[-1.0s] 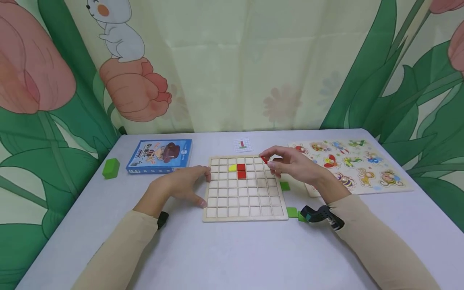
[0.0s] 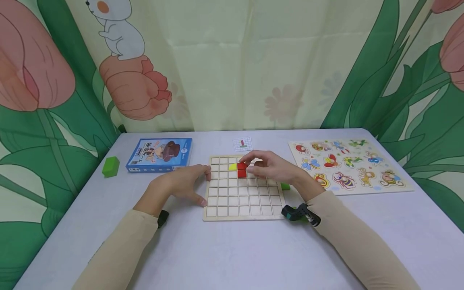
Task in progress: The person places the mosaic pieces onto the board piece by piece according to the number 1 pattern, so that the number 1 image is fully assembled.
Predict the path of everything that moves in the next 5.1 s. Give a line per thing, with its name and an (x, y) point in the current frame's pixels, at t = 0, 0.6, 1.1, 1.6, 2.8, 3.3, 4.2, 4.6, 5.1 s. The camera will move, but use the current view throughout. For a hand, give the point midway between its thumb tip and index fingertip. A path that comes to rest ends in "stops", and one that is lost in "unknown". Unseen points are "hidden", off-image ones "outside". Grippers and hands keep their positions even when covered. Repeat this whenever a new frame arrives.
red square mosaic tile: (245, 164) (242, 171) (242, 178) (242, 181) stops
right hand: (247, 166) (243, 173) (242, 179) (243, 181) (254, 185) (265, 185) (285, 184) stops

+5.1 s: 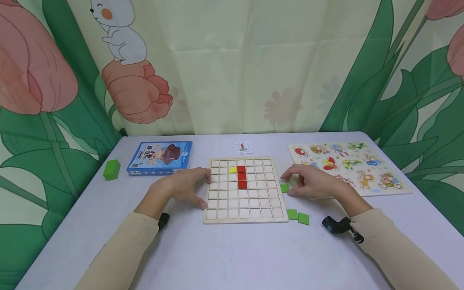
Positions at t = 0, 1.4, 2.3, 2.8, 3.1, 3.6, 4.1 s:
green square mosaic tile: (285, 188) (286, 188) (287, 187) (287, 187) (287, 181) (284, 173) (276, 168)
right hand: (288, 187) (290, 189) (289, 188) (291, 186) (291, 183) (289, 176) (281, 172)

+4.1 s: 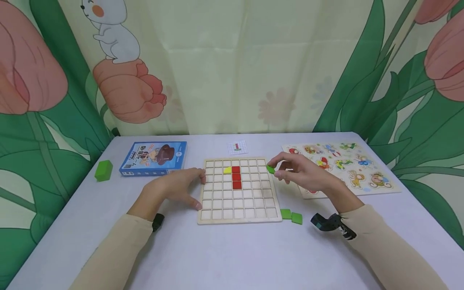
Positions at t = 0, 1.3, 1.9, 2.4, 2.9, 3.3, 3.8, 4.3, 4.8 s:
green square mosaic tile: (270, 169) (245, 174) (234, 182) (228, 189) (227, 193) stops
right hand: (276, 172) (248, 176) (237, 184) (231, 192) (229, 194) (230, 194) (235, 192) (247, 192) (263, 194)

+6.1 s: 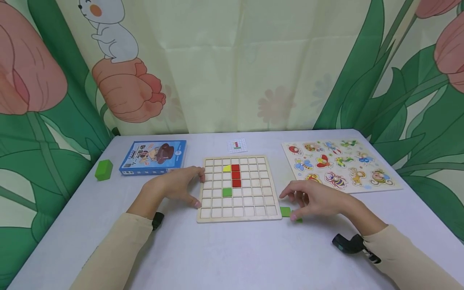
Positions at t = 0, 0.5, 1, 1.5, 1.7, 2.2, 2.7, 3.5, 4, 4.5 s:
green square mosaic tile: (298, 219) (298, 219) (295, 210) (294, 195) (293, 191) (287, 185) (273, 178) (252, 172) (249, 171) (242, 173)
right hand: (288, 210) (296, 220) (298, 214) (297, 198) (297, 194) (290, 188) (276, 182) (255, 174) (252, 173) (243, 176)

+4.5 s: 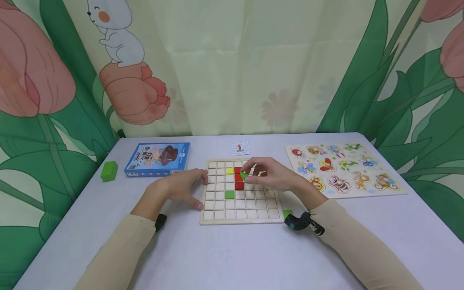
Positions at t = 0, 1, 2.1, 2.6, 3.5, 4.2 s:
green square mosaic tile: (244, 176) (240, 190) stops
right hand: (246, 178) (240, 193) (242, 195) (246, 194) (266, 197) (283, 202)

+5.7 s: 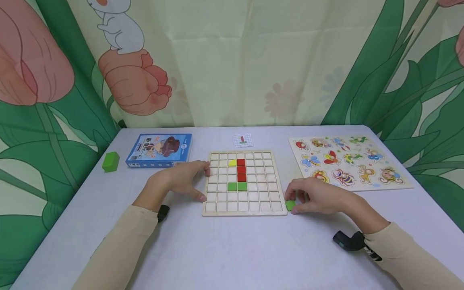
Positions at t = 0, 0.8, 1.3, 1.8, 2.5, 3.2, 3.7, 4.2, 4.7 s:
green square mosaic tile: (291, 205) (290, 198) (289, 192) (284, 184) (266, 177) (257, 171) (251, 172) (250, 178) (251, 183)
right hand: (292, 209) (293, 200) (291, 193) (287, 186) (269, 179) (259, 173) (253, 174) (252, 181) (252, 185)

